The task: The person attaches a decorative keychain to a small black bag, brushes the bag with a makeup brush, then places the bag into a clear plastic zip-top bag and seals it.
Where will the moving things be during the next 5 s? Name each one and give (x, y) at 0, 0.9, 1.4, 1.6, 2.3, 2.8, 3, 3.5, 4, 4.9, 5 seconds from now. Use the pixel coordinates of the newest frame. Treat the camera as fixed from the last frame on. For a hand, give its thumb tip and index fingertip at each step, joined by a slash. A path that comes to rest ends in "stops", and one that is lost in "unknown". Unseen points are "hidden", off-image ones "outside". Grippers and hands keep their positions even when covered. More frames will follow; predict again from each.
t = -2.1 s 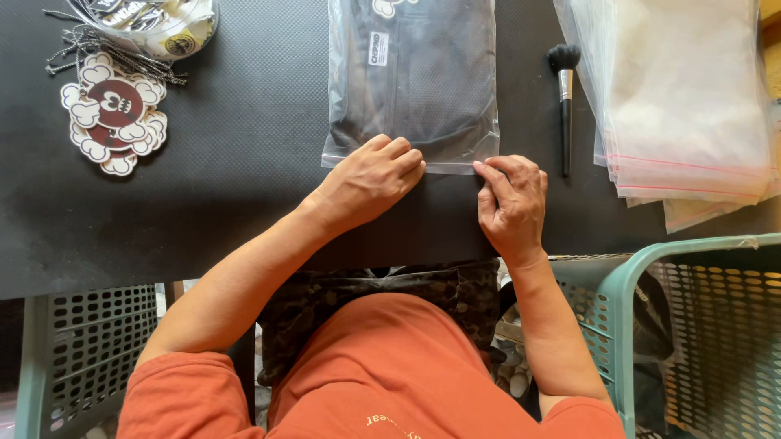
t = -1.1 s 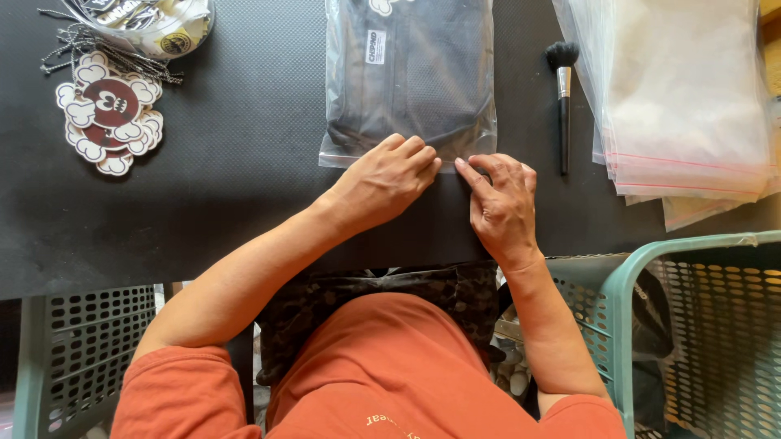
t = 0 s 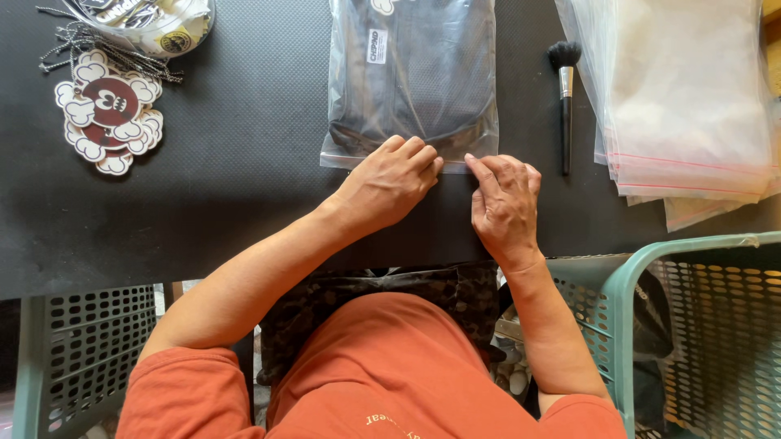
left hand: (439, 174)/(430, 168) (440, 177)/(430, 172) (447, 187)/(430, 170) (447, 192)/(433, 169) (444, 184)/(430, 174) (438, 180)/(427, 174) (416, 174)/(407, 164) (332, 141)/(320, 115) (331, 151)/(318, 115) (330, 162)/(322, 119) (329, 163)/(321, 124)
right hand: (483, 183)/(467, 159) (487, 180)/(477, 165) (485, 186)/(468, 163) (483, 186)/(465, 161) (472, 182)/(453, 161) (458, 183)/(444, 163) (457, 181)/(446, 164) (458, 183)/(447, 165) (432, 180)/(431, 153) (406, 186)/(407, 166) (405, 186)/(406, 166)

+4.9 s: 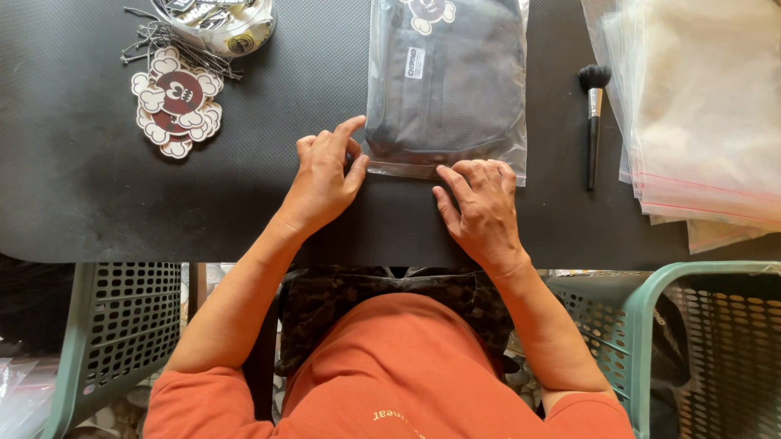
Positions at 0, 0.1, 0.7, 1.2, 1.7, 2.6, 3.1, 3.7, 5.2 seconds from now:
left hand: (367, 161)/(365, 121) (366, 162)/(364, 125) (369, 158)/(370, 165) (364, 161)/(362, 170) (370, 176)/(363, 174) (384, 187)/(381, 163) (390, 185)/(380, 165) (400, 183)/(386, 167) (405, 185)/(405, 168)
right hand: (437, 188)/(439, 170) (436, 188)/(439, 170) (419, 172)/(413, 160) (424, 172)/(415, 170) (421, 172)/(416, 173) (433, 176)/(431, 170) (437, 180)/(434, 171) stops

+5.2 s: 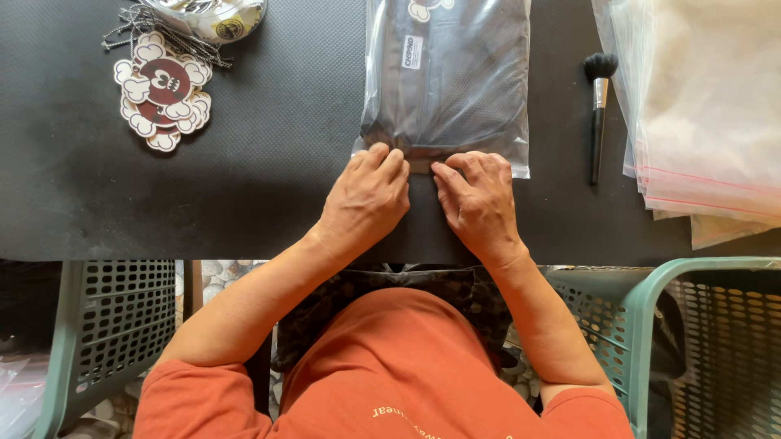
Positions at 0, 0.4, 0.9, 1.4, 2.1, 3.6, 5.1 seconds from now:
left hand: (403, 180)/(404, 162) (405, 180)/(410, 164) (409, 182)/(418, 161) (410, 178)/(419, 165) (414, 182)/(430, 163) (416, 188)/(428, 166) (406, 184)/(416, 160)
right hand: (437, 176)/(435, 166) (438, 177)/(439, 166) (460, 178)/(464, 164) (465, 182)/(465, 168) (466, 181)/(462, 163) (466, 185)/(456, 164) (472, 190)/(481, 163)

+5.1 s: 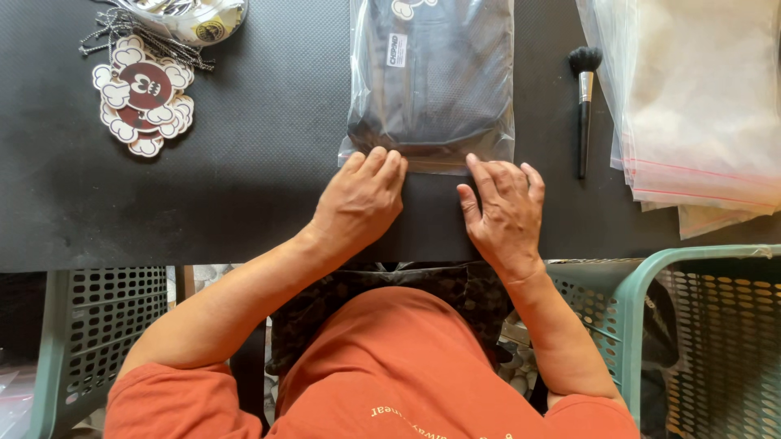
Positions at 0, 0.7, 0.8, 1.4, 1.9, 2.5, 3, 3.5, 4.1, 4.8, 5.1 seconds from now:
left hand: (395, 182)/(404, 158) (356, 172)/(348, 157) (350, 166)/(339, 153) (351, 152)/(331, 155) (442, 184)/(451, 159) (466, 159)/(463, 165) (471, 159)/(467, 165) (468, 157)/(464, 164) (453, 156)/(447, 161) stops
right hand: (461, 187)/(469, 160) (493, 188)/(508, 159) (503, 184)/(522, 153) (510, 158)/(525, 165) (502, 176)/(506, 153) (493, 167)/(494, 161) (484, 164)/(486, 160) stops

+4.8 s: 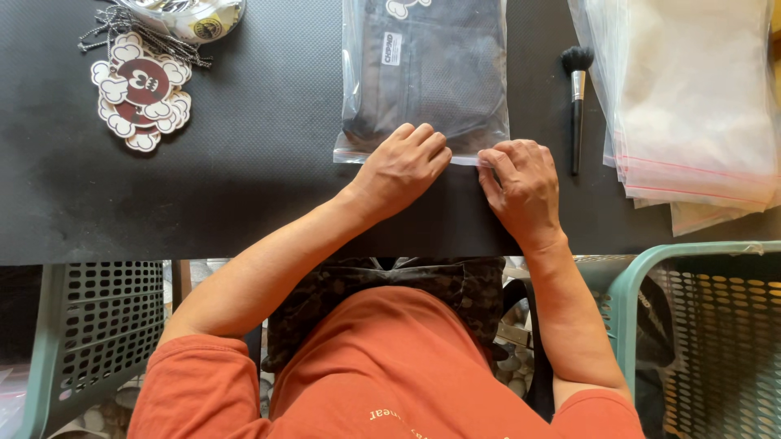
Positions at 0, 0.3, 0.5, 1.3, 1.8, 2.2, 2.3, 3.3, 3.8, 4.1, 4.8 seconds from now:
left hand: (443, 151)/(437, 158) (443, 151)/(438, 158) (443, 152)/(439, 158) (443, 154)/(438, 161) (442, 152)/(437, 159) (437, 151)/(433, 156) (434, 153)/(433, 155) (393, 159)/(387, 167) (399, 176)/(390, 171) (404, 184)/(398, 161) (411, 182)/(410, 160)
right hand: (482, 158)/(483, 157) (479, 158)/(479, 159) (478, 158)/(478, 160) (476, 159)/(477, 155) (465, 157)/(466, 157) (469, 155)/(469, 154) (476, 156)/(470, 151) (496, 164)/(486, 161) (499, 182)/(483, 169) (493, 182)/(482, 167) (470, 185)/(451, 162)

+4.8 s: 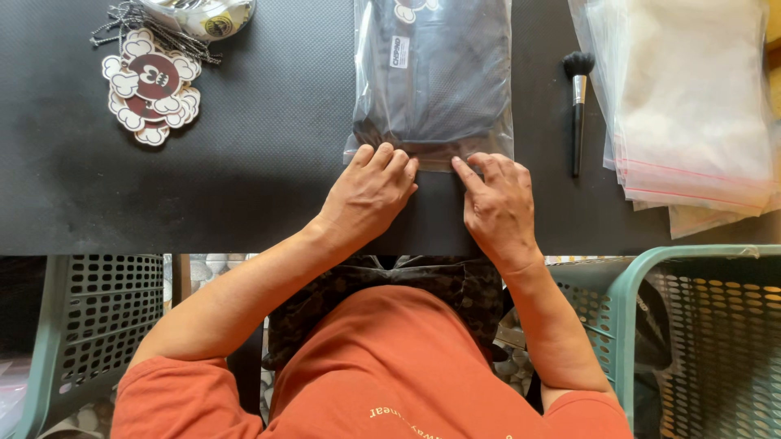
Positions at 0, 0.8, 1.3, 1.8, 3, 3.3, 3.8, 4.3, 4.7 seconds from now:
black makeup brush: (578, 111) (578, 111) (578, 111) (578, 111) (561, 75) (441, 112) outside (573, 50) (494, 142)
left hand: (415, 179)/(414, 158) (409, 182)/(395, 155) (385, 177)/(366, 153) (418, 183)/(407, 157) (362, 116)/(349, 104) stops
right hand: (473, 184)/(455, 161) (487, 181)/(474, 154) (501, 176)/(499, 158) (445, 182)/(447, 161) (583, 116)/(579, 111) (490, 115)/(478, 106) (513, 10)/(504, 13) (563, 83)/(554, 80) (544, 144)/(536, 136)

